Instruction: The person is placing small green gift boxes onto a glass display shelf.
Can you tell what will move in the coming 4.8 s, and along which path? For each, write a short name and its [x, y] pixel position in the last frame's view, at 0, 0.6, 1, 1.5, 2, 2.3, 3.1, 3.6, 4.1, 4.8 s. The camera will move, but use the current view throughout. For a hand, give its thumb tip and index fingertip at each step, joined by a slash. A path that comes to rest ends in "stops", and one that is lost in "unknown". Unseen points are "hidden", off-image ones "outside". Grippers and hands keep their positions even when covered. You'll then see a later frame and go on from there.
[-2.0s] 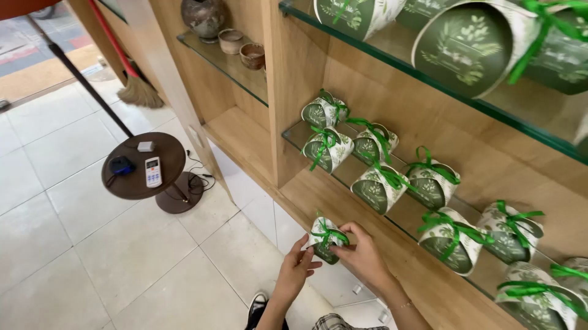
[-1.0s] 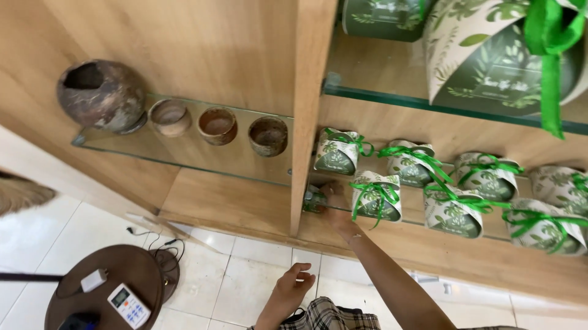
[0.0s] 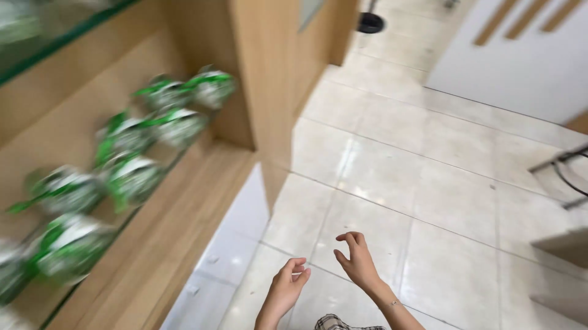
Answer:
left hand: [309, 269]/[303, 261] [388, 173]/[383, 170] [394, 101]/[392, 101] [412, 45]/[410, 45] [422, 8]/[421, 10] outside outside outside outside outside
right hand: [335, 252]/[339, 240] [414, 182]/[417, 180] [415, 113]/[418, 112] [440, 45]/[443, 44] [448, 8]/[450, 7] outside outside outside outside outside

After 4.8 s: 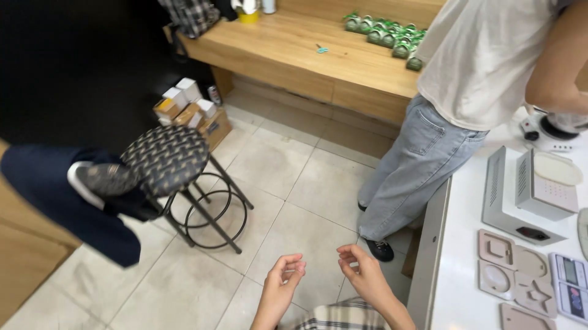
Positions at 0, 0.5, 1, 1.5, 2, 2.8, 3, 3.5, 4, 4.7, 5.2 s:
small green gift box with ribbon: [414, 62] [414, 62] [414, 62] [414, 62] [414, 62] [414, 62] [418, 63] [415, 54] [387, 21] [379, 18] [372, 16]
left hand: [302, 268]/[301, 257] [297, 182]/[300, 178] [338, 110]/[340, 110] [361, 73]/[365, 73] [380, 51]/[383, 53] [369, 63]/[369, 65] [374, 58]/[375, 60] [379, 51]/[379, 54] [388, 15]/[383, 16] [380, 14]/[377, 14] [374, 10]/[369, 12]
right hand: [340, 260]/[340, 250] [324, 187]/[326, 183] [364, 110]/[366, 109] [389, 75]/[390, 74] [410, 51]/[413, 52] [426, 59]/[427, 56] [427, 61]/[426, 60] [421, 52]/[422, 51] [399, 12]/[397, 13] [385, 4]/[384, 7] [385, 6]/[384, 7]

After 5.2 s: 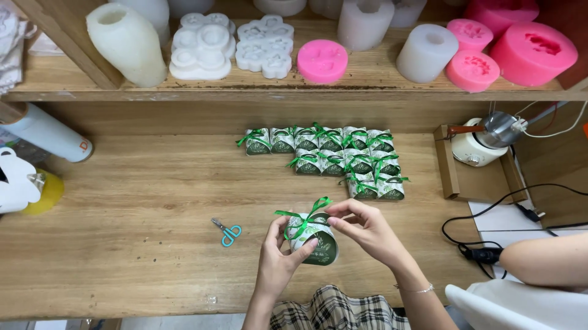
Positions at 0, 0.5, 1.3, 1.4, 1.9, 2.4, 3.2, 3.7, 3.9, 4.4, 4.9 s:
small green gift box with ribbon: [312, 239] [277, 267] outside outside outside hidden hidden hidden hidden hidden hidden
left hand: [315, 243]/[297, 217] [299, 287]/[236, 263] outside outside outside unknown
right hand: [333, 219]/[329, 209] [277, 267]/[277, 261] outside outside outside unknown

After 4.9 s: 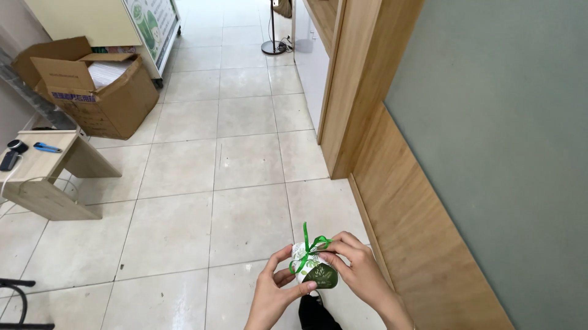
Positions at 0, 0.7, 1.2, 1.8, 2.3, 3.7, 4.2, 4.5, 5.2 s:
small green gift box with ribbon: [314, 266] [293, 105] [282, 53] [282, 18] [285, 1] outside outside outside hidden
left hand: [315, 285]/[292, 248] [289, 121]/[280, 110] [274, 65]/[272, 63] [276, 32]/[276, 31] [280, 12]/[281, 14] [311, 3]/[313, 11] [309, 4]/[313, 12] [303, 3]/[306, 10] [282, 17]/[283, 24]
right hand: [323, 253]/[323, 249] [299, 94]/[300, 95] [285, 42]/[286, 44] [284, 4]/[285, 5] outside outside/[321, 1] [319, 2]/[322, 3] outside [267, 14]/[268, 18]

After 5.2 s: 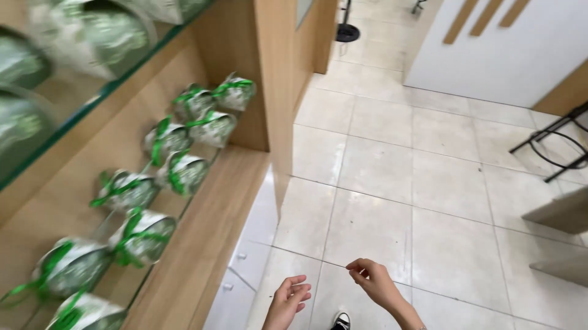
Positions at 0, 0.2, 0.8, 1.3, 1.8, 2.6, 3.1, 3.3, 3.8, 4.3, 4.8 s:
left hand: [305, 286]/[305, 279] [340, 249]/[337, 246] [374, 147]/[373, 146] [373, 77]/[372, 79] [389, 32]/[387, 36] outside outside outside outside outside outside
right hand: [351, 272]/[348, 269] [378, 246]/[375, 245] [408, 152]/[406, 153] [403, 86]/[401, 87] [416, 29]/[415, 31] outside outside outside outside outside outside

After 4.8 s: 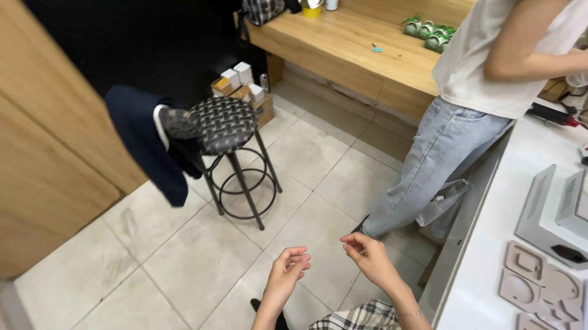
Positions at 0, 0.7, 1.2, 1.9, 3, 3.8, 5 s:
small green gift box with ribbon: hidden [463, 55] [463, 55] [463, 55] [464, 54] [425, 22] [296, 53]
left hand: [303, 259]/[305, 250] [316, 131]/[320, 131] [358, 80]/[361, 82] [400, 55]/[403, 58] [432, 57]/[433, 58] [420, 35]/[411, 19] [302, 56]/[282, 64]
right hand: [346, 247]/[343, 240] [349, 137]/[349, 136] [386, 82]/[387, 84] [421, 56]/[422, 59] [468, 58]/[467, 55] [431, 27]/[428, 22] [305, 46]/[287, 44]

